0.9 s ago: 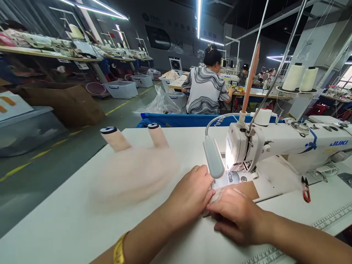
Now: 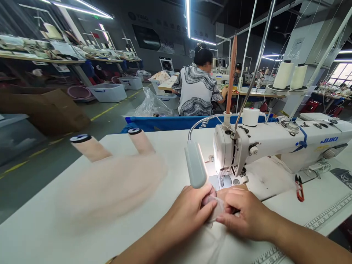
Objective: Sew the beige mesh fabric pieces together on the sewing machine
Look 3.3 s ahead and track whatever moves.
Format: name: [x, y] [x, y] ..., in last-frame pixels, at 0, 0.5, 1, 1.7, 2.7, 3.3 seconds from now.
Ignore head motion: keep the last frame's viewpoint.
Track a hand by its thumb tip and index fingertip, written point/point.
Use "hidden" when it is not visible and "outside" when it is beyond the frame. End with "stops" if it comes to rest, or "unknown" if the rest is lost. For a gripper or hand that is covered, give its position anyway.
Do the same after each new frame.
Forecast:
beige mesh fabric piece: [216, 213] [219, 207] [219, 210] [219, 212] [224, 207] [221, 203]
left hand: [213, 202]/[209, 206] [218, 197]/[209, 211] [221, 202]/[211, 218] [223, 203]/[210, 210] [215, 197]/[222, 204] [214, 192]/[221, 195]
right hand: [219, 218]/[233, 217] [227, 200]/[230, 207] [222, 203]/[223, 200] [228, 201]/[231, 207] [230, 195]/[225, 203] [233, 192]/[231, 199]

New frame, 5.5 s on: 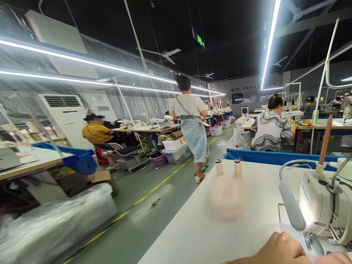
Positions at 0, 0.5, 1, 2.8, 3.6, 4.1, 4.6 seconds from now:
beige mesh fabric piece: hidden hidden [311, 255] [312, 252] [309, 245] [308, 248] [307, 255]
left hand: outside outside [305, 255]/[308, 261] [300, 243]/outside [299, 236]/[309, 255] unknown

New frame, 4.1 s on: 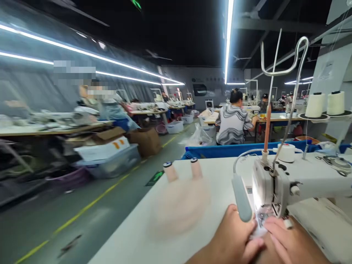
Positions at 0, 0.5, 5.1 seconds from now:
right hand: [279, 233]/[268, 234] [270, 233]/[265, 237] [179, 236]/[200, 240]

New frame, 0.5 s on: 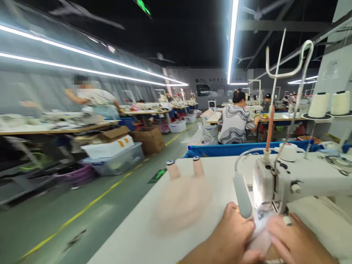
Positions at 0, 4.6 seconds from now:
left hand: outside/[252, 240] [149, 238]/[160, 243]
right hand: [272, 232]/[267, 236] [183, 229]/[202, 235]

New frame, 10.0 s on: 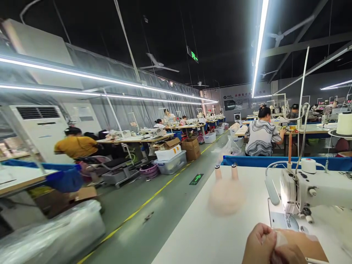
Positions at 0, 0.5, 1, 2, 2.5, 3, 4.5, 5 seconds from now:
beige mesh fabric piece: [281, 241] [295, 254] outside [301, 259] [301, 259] [300, 256] hidden hidden
left hand: [278, 233]/[271, 240] [290, 252]/[283, 238] [278, 238]/[277, 253] [296, 237]/[285, 247] [294, 234]/[287, 238] [295, 235]/[289, 236] unknown

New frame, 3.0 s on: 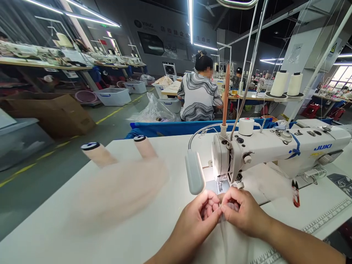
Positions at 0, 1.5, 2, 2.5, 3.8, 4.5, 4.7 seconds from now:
beige mesh fabric piece: [227, 227] hidden hidden [225, 216] [229, 212] [225, 196] [224, 194]

